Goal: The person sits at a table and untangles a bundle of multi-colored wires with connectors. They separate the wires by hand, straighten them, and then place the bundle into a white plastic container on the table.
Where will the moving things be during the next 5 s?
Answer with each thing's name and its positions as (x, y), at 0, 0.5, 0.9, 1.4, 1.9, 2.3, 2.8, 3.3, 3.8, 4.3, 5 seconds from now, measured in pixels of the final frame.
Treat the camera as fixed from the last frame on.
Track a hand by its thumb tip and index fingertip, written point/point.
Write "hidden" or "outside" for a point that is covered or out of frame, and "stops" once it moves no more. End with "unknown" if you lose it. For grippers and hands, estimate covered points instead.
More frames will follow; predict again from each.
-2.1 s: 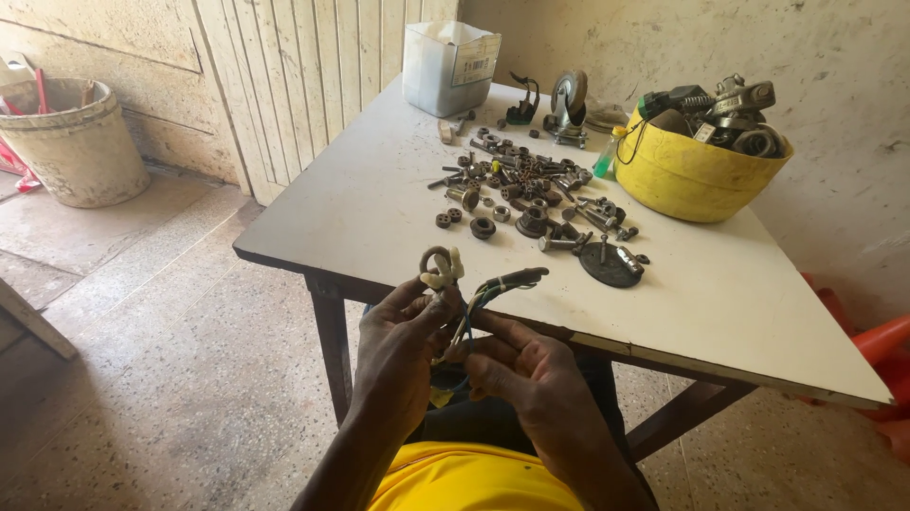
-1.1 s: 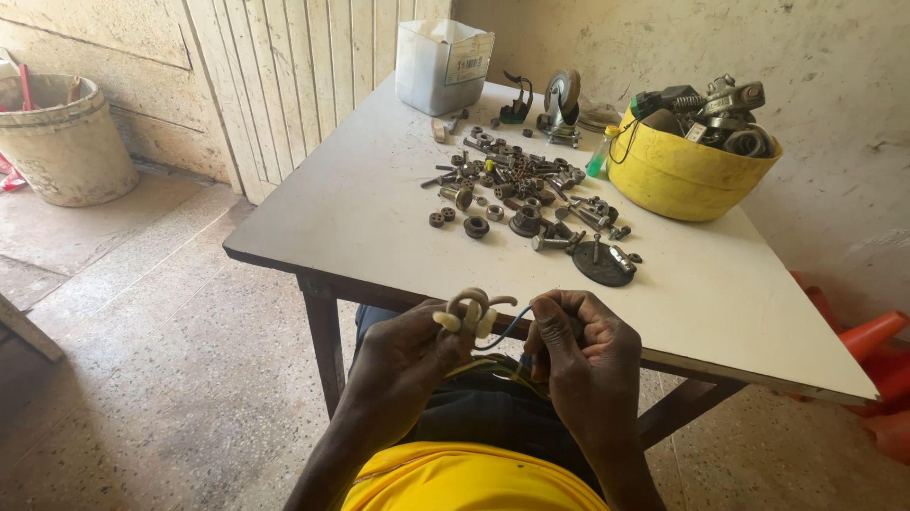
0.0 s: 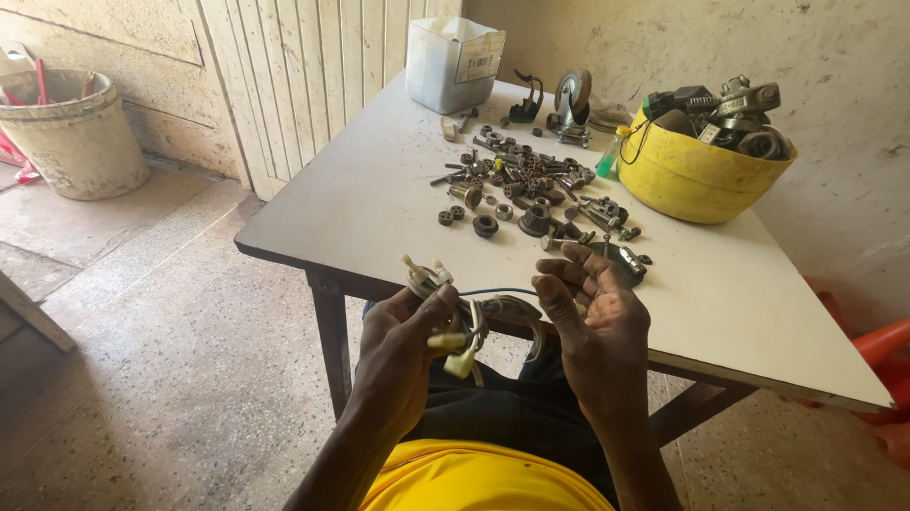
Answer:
bundle of multi-colored wires with connectors: (458, 315) (447, 302) (459, 310) (471, 313) (488, 310) (499, 331) (489, 335) (510, 338) (518, 341) (507, 354) (516, 366)
left hand: (452, 293)/(462, 300) (424, 281)/(437, 282) (444, 287)/(456, 288) (465, 302)/(449, 297) (436, 277)/(452, 259) (449, 280)/(483, 272) (462, 294)/(479, 288) (474, 302)/(489, 304) (477, 277)/(474, 295) (481, 305)/(495, 312) (505, 330)/(525, 335)
right hand: (539, 283)/(561, 250) (534, 314)/(530, 307) (482, 333)/(487, 312) (492, 329)/(488, 311) (525, 315)/(508, 320) (544, 313)/(537, 357) (525, 318)/(462, 329) (520, 340)/(514, 333) (494, 362)/(541, 316) (559, 355)/(496, 324) (494, 373)/(486, 328)

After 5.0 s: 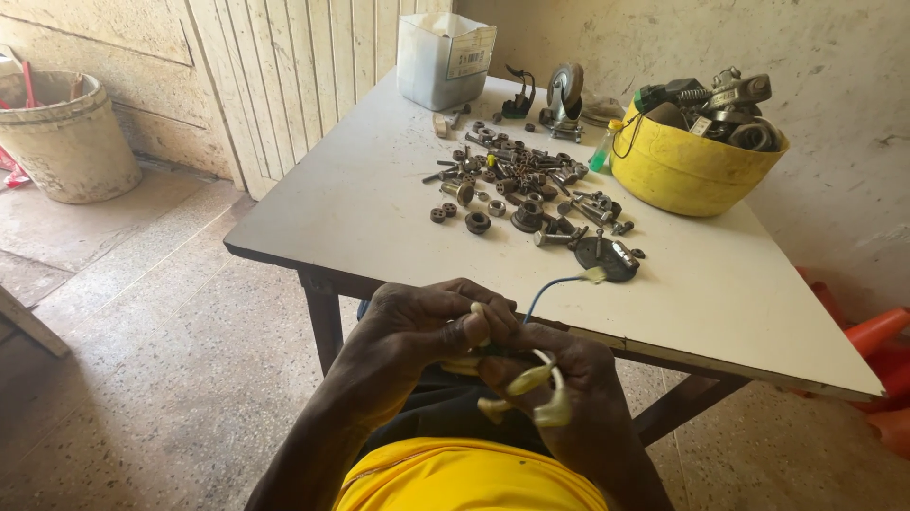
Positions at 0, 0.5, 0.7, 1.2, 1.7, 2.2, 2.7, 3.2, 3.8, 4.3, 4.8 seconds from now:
bundle of multi-colored wires with connectors: (505, 362) (516, 346) (521, 347) (495, 354) (504, 353) (500, 369) (500, 372) (506, 347) (506, 342) (512, 339) (519, 338)
left hand: (492, 325)/(513, 331) (499, 281)/(512, 299) (505, 282)/(509, 306) (484, 282)/(514, 305) (475, 288)/(511, 310) (481, 291)/(520, 309) (485, 290)/(506, 316) (484, 279)/(496, 304) (481, 288)/(510, 297) (466, 313)/(486, 295) (490, 324)/(503, 303)
right hand: (483, 369)/(475, 324) (492, 336)/(496, 296) (484, 338)/(486, 307) (501, 336)/(490, 325) (472, 362)/(471, 310) (508, 353)/(482, 318) (503, 364)/(503, 338) (483, 346)/(482, 300) (489, 344)/(483, 315) (524, 321)/(514, 306) (526, 300)/(498, 325)

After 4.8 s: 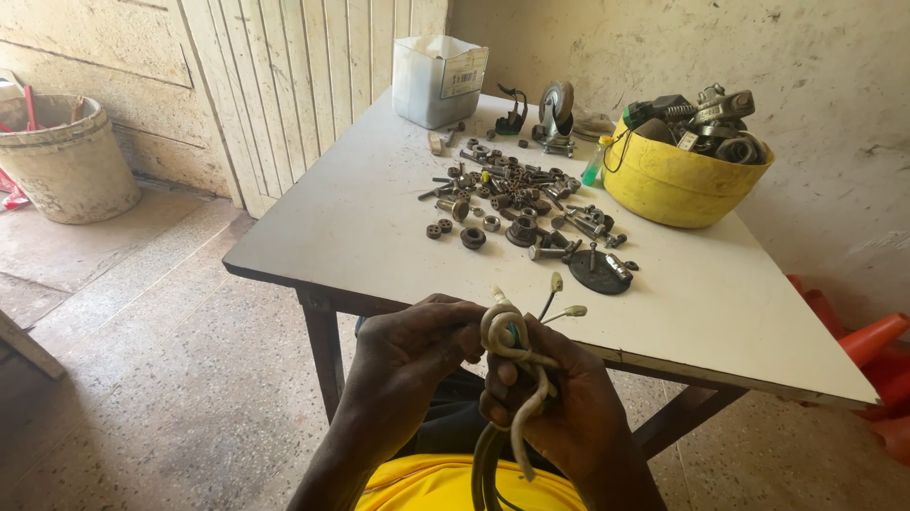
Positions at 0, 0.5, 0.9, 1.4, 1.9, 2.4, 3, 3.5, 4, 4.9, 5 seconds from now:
bundle of multi-colored wires with connectors: (516, 352) (517, 345) (512, 349) (504, 353) (495, 344) (458, 338) (412, 335) (422, 312) (404, 318) (416, 342) (424, 340)
left hand: (487, 340)/(499, 318) (482, 320)/(497, 315) (475, 322)/(490, 307) (484, 344)/(478, 320) (498, 340)/(517, 316) (461, 329)/(473, 321) (449, 325)/(423, 302) (451, 298)/(432, 289) (446, 311)/(420, 296) (418, 301)/(431, 287) (427, 303)/(426, 311)
right hand: (522, 315)/(495, 340) (539, 318)/(497, 328) (530, 320)/(501, 330) (511, 327)/(512, 323) (512, 324)/(482, 316) (512, 316)/(514, 287) (498, 342)/(487, 347) (466, 359)/(470, 359) (515, 330)/(528, 288) (532, 324)/(529, 320) (549, 316)/(541, 314)

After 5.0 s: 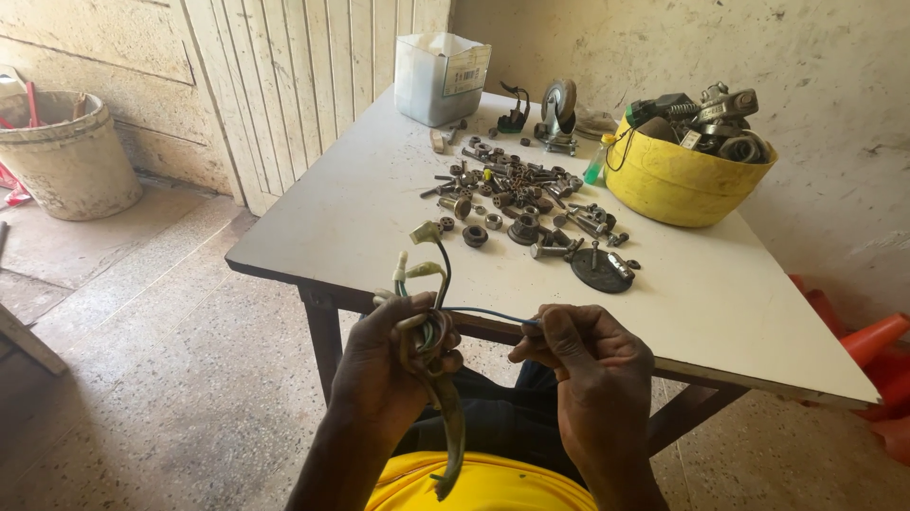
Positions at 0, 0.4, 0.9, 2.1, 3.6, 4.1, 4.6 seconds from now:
bundle of multi-colored wires with connectors: (425, 338) (422, 326) (415, 316) (405, 319) (418, 304) (437, 326) (454, 319)
left hand: (429, 301)/(428, 309) (381, 272)/(425, 291) (372, 261)/(411, 276) (411, 286)/(432, 281) (372, 280)/(421, 267) (424, 293)/(464, 274) (419, 290)/(472, 291)
right hand: (551, 315)/(542, 312) (534, 315)/(517, 313) (433, 398)/(418, 394) (460, 370)/(456, 362) (474, 346)/(461, 326) (491, 356)/(483, 349) (511, 316)/(505, 322)

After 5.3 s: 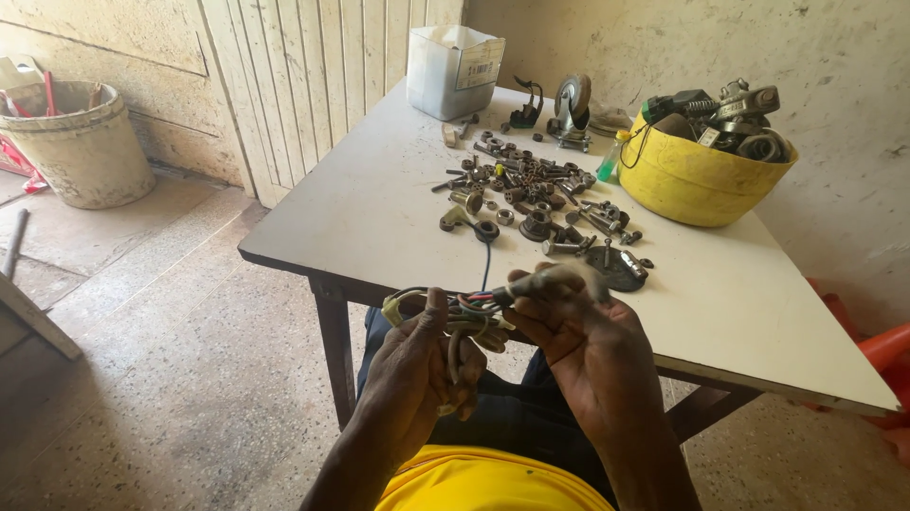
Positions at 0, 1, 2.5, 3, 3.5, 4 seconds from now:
bundle of multi-colored wires with connectors: (473, 309) (490, 304) (495, 312) (479, 291) (487, 296) (500, 307)
left hand: (437, 292)/(489, 328) (495, 350)/(507, 346) (490, 354)/(511, 336) (469, 314)/(489, 323) (470, 316)/(498, 332) (501, 357)/(518, 342)
right hand: (548, 289)/(537, 279) (516, 239)/(510, 254) (535, 254)/(526, 271) (543, 252)/(518, 261) (509, 276)/(493, 265) (541, 270)/(512, 266)

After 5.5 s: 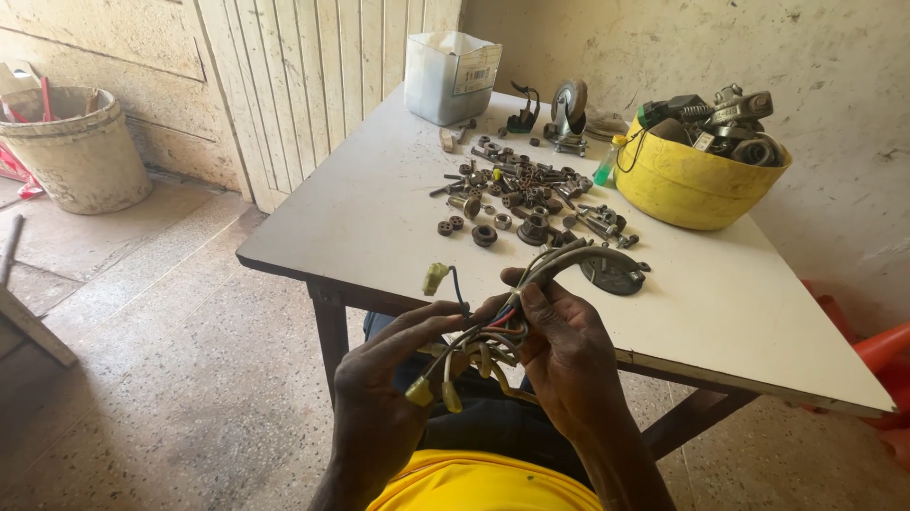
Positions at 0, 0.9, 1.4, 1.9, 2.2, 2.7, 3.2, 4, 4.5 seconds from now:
bundle of multi-colored wires with connectors: (495, 329) (485, 349) (468, 367) (475, 364) (507, 349) (497, 347) (506, 348) (508, 380) (515, 385)
left hand: (467, 363)/(458, 317) (453, 319)/(457, 316) (440, 317)/(435, 307) (456, 333)/(453, 332) (481, 368)/(466, 319) (470, 374)/(456, 310) (499, 397)/(489, 325) (485, 331)/(484, 313) (494, 342)/(513, 321)
right hand: (529, 287)/(501, 275) (504, 307)/(468, 286) (481, 354)/(454, 322) (484, 341)/(457, 315) (496, 365)/(502, 330) (508, 325)/(500, 283) (532, 303)/(503, 266) (498, 330)/(458, 296) (498, 342)/(451, 300)

